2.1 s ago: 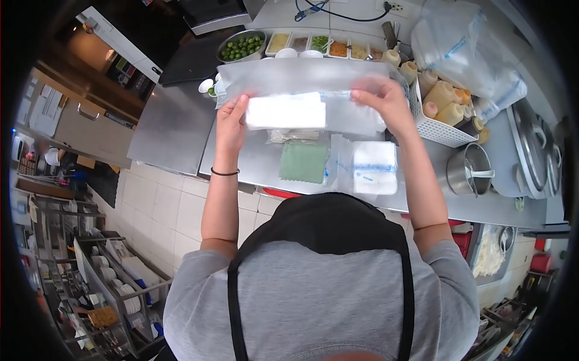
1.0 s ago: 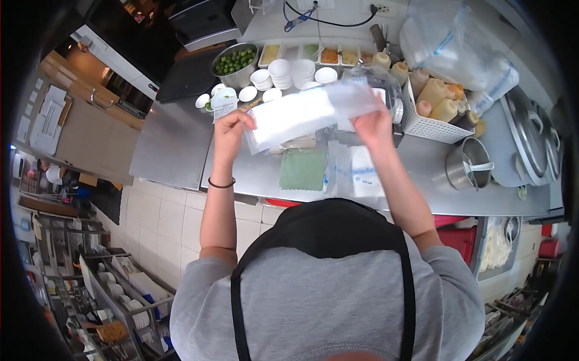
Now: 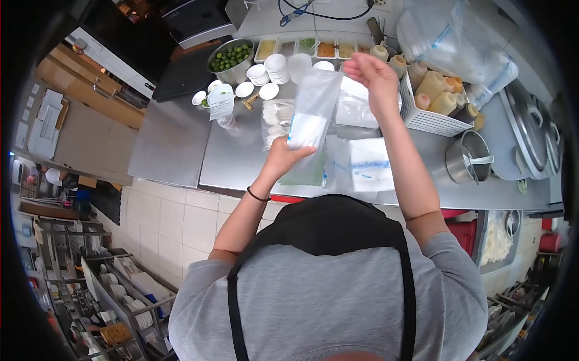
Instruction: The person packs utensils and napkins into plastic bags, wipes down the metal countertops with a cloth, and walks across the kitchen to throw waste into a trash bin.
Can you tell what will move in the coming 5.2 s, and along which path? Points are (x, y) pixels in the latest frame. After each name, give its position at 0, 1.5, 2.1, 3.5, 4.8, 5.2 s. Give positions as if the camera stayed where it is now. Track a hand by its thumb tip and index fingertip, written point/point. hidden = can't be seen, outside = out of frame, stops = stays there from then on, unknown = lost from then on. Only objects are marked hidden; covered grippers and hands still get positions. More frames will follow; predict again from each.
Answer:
clear bag with folded white napkin: (313, 113) (317, 134) (326, 145) (237, 141) (239, 155) (239, 155)
white paper napkin: (355, 90) (355, 90) (355, 90) (355, 90) (364, 69) (261, 134)
left hand: (312, 150)/(309, 144) (309, 128)/(309, 130) (320, 139)/(321, 140) (243, 139)/(238, 135) (269, 127)/(277, 124) (246, 131)/(265, 118)
right hand: (354, 63)/(347, 61) (363, 135)/(360, 134) (403, 131)/(400, 131) (341, 146)/(348, 150) (359, 73)/(359, 75) (271, 130)/(272, 126)

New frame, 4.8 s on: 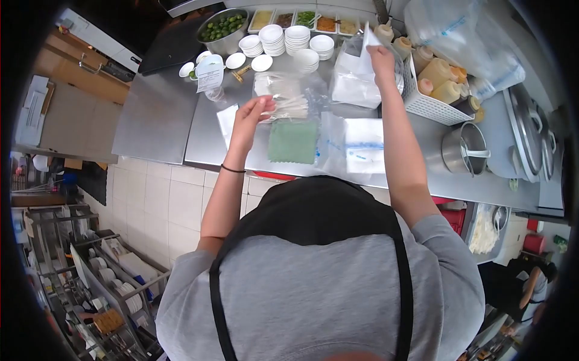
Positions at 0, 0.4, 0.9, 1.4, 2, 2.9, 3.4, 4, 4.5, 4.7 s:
white paper napkin: (368, 47) (255, 108) (219, 130) (246, 113) (258, 93) stops
left hand: (262, 100)/(271, 97) (237, 104)/(257, 90) (196, 130)/(210, 112) (222, 105)/(239, 93) (268, 94)/(257, 85) (393, 190)/(408, 180) (390, 188)/(407, 185) (388, 186)/(405, 185) stops
right hand: (363, 50)/(362, 52) (265, 103)/(265, 99) (290, 93)/(291, 85) (306, 92)/(307, 89) (441, 206)/(442, 204) (409, 199)/(409, 197) (430, 174)/(434, 171) (428, 149)/(432, 145) stops

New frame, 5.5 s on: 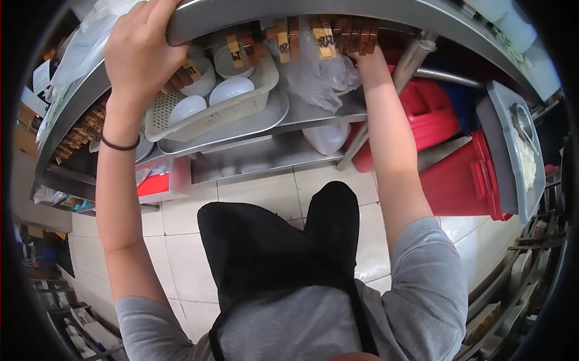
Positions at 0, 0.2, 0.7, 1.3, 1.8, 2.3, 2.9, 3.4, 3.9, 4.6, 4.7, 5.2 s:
pack of cream plastic utensils: hidden (354, 69) (335, 193) (182, 72) (111, 23) (103, 32) (103, 32) (103, 32) (103, 32) (103, 32) (103, 32) hidden
crumpled translucent plastic bag: (321, 79) (301, 82) (375, 162) (242, 249) (64, 301) hidden hidden hidden hidden hidden hidden hidden
left hand: (177, 26)/outside (182, 13)/outside (164, 17)/outside unknown
right hand: (335, 17)/(339, 2) (333, 22)/(337, 4) (355, 68)/(352, 44) (428, 0)/(357, 60) unknown

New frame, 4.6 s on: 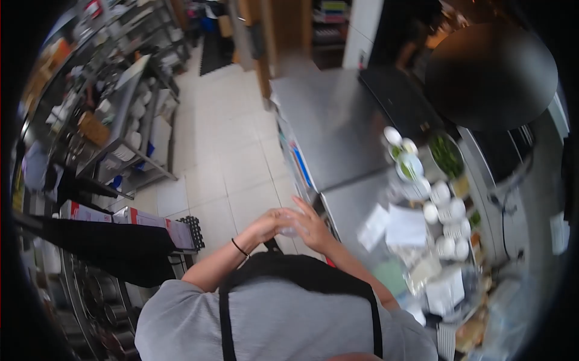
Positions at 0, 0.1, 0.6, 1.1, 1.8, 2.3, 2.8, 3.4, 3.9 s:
crumpled translucent plastic bag: (289, 227) (266, 205) (227, 123) (212, 79) (182, 56) (190, 39) (175, 47) (162, 55) (148, 64)
left hand: (292, 221)/(298, 217) (266, 206)/(268, 202) (203, 135)/(207, 132) (185, 145)/(184, 153) (158, 111)/(158, 116) (167, 86)/(166, 90) (160, 82)/(159, 86) (162, 69)/(163, 70) (173, 56)/(175, 57)
right hand: (294, 226)/(287, 211) (263, 216)/(254, 195) (228, 125)/(222, 122) (205, 75)/(211, 78) (180, 54)/(182, 57) (188, 37)/(190, 38) (172, 36)/(173, 37) (161, 53)/(160, 55) (148, 63)/(150, 65)

